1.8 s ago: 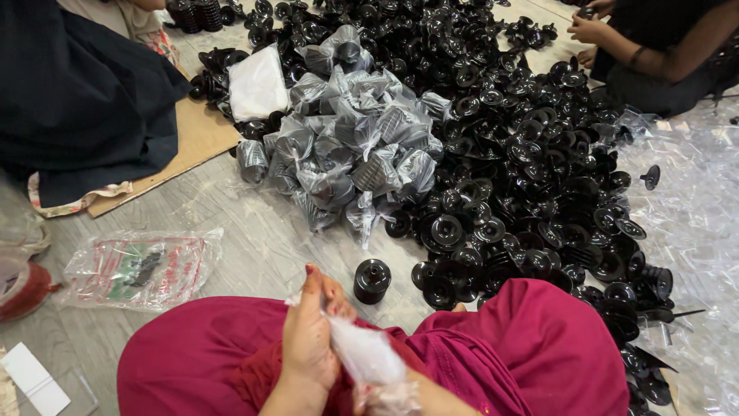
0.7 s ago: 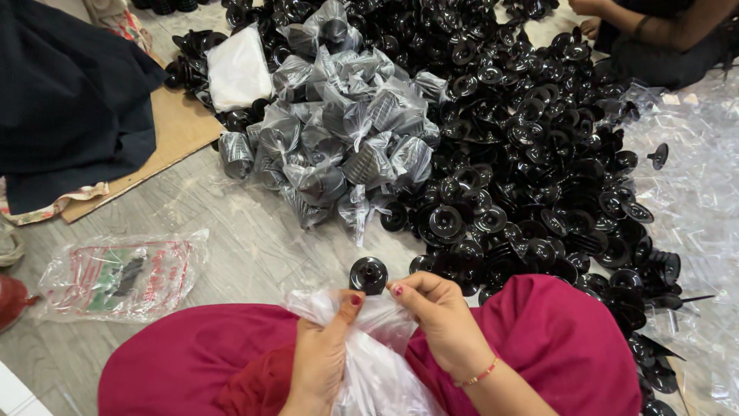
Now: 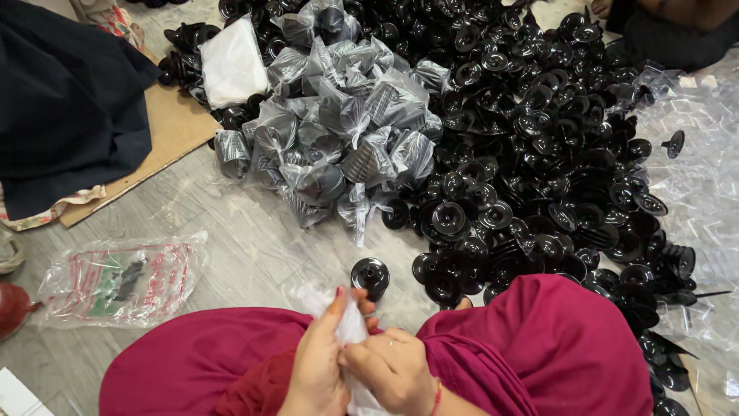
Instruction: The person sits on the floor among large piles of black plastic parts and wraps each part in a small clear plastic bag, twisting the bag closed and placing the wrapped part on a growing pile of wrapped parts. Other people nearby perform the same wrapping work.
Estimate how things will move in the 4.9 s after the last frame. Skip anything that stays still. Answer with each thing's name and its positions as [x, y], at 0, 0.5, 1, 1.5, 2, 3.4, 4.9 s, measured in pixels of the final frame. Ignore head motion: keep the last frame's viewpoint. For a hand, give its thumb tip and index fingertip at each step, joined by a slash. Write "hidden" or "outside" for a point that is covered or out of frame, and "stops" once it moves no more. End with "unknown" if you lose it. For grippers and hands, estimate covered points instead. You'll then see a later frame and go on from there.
stack of black plastic discs: [369, 278] [369, 278] [369, 278] [369, 278] [369, 278] [391, 264] [390, 239]
single clear plastic bag: [388, 332] [387, 341] [389, 329] [394, 343] [386, 326] [378, 257] [384, 233]
bunch of clear plastic bags: [350, 329] [372, 383] [373, 389] [353, 390] [367, 373] [310, 337] [351, 379]
left hand: [338, 295]/[358, 295] [369, 315]/[356, 308] [341, 298]/[346, 294] [330, 314]/[349, 330] [356, 319]/[355, 317] [343, 294]/[350, 253] [360, 291]/[363, 287]
right hand: [349, 359]/[351, 350] [401, 305]/[394, 307] [424, 288]/[416, 289] [414, 286]/[410, 300] [403, 295]/[408, 294] [417, 285]/[420, 276] [431, 266]/[437, 268]

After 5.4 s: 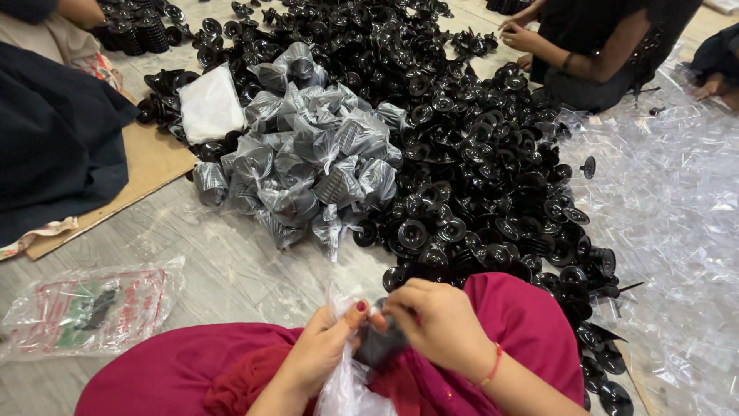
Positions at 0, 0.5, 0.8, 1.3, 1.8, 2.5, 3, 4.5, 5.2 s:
stack of black plastic discs: [382, 340] [398, 346] [407, 368] [402, 367] [403, 359] [402, 359] [405, 351] [397, 364] [393, 370]
single clear plastic bag: [379, 335] [395, 342] [404, 364] [401, 363] [399, 358] [396, 358] [394, 352] [395, 359] [392, 366]
bunch of clear plastic bags: [346, 384] [355, 398] [362, 408] [355, 404] [350, 396] [348, 390] [346, 301] [344, 378] [340, 399]
left hand: [362, 307]/[380, 322] [386, 335]/[393, 332] [402, 349]/[399, 351] [392, 343]/[399, 343] [386, 340]/[388, 336] [382, 342]/[383, 337] [375, 343]/[380, 322] [368, 328]/[378, 344] [387, 344]/[387, 345]
right hand: [394, 311]/[394, 309] [403, 338]/[396, 331] [397, 349]/[394, 344] [406, 330]/[398, 324] [406, 348]/[395, 340] [396, 355]/[384, 337] [398, 353]/[392, 333] [406, 330]/[410, 336] [400, 330]/[395, 333]

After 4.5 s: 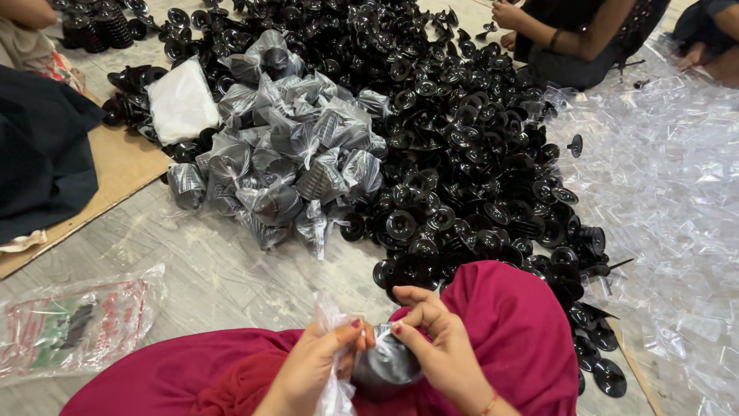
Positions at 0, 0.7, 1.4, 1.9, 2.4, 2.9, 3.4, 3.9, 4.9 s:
stack of black plastic discs: [388, 364] [384, 371] [379, 374] [384, 366] [347, 324] [342, 351] [334, 345] [329, 342] [328, 342]
single clear plastic bag: [387, 357] [384, 365] [378, 369] [382, 359] [346, 319] [340, 348] [331, 340] stops
bunch of clear plastic bags: [335, 381] [333, 403] [325, 404] [340, 391] [309, 369] [297, 393] [290, 405] [280, 377] [279, 385]
left hand: [357, 327]/[369, 343] [378, 342]/[379, 343] [370, 346]/[377, 346] [365, 329]/[361, 305] [331, 317]/[335, 302] [320, 335]/[328, 334] [324, 338]/[328, 335] [319, 314]/[324, 312] [310, 328]/[303, 304]
right hand: [396, 327]/[401, 332] [390, 328]/[385, 331] [390, 334]/[388, 326] [379, 337]/[372, 330] [351, 304]/[350, 302] [347, 330]/[348, 332] [331, 326]/[330, 328] [330, 319]/[317, 308] [329, 322]/[329, 318]

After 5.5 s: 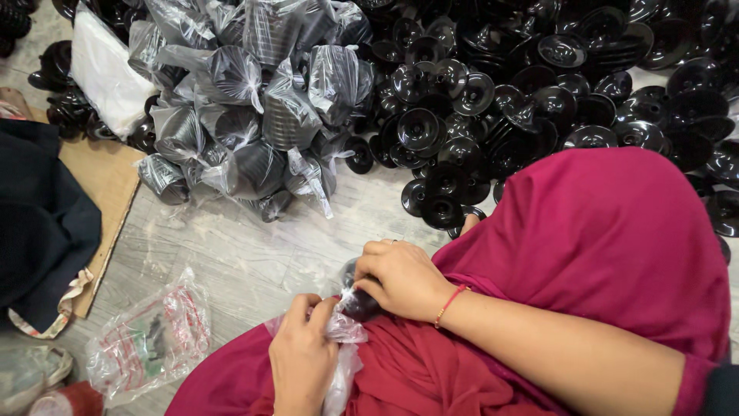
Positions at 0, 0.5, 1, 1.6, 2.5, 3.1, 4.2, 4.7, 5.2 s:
stack of black plastic discs: [359, 295] [369, 297] [369, 297] [373, 299] [368, 300] [364, 284] [369, 293] [369, 299] [374, 284]
single clear plastic bag: [354, 297] [365, 295] [365, 296] [369, 297] [365, 298] [360, 285] [364, 300] [365, 300] [369, 285]
bunch of clear plastic bags: [342, 361] [341, 354] [339, 356] [343, 360] [335, 363] [326, 363] [298, 377] [301, 370] [307, 366]
left hand: [327, 331]/[335, 298] [351, 286]/[358, 272] [351, 285]/[339, 281] [357, 294]/[358, 286] [348, 293]/[348, 287] [345, 297]/[341, 291] [340, 304]/[341, 279] [341, 295]/[339, 282] [357, 300]/[356, 285]
right hand: [359, 287]/[364, 281] [368, 269]/[370, 268] [369, 284]/[372, 282] [367, 286]/[366, 286] [362, 287]/[363, 283] [355, 308]/[349, 304] [362, 289]/[358, 283] [355, 278]/[350, 280] [356, 249]/[360, 255]

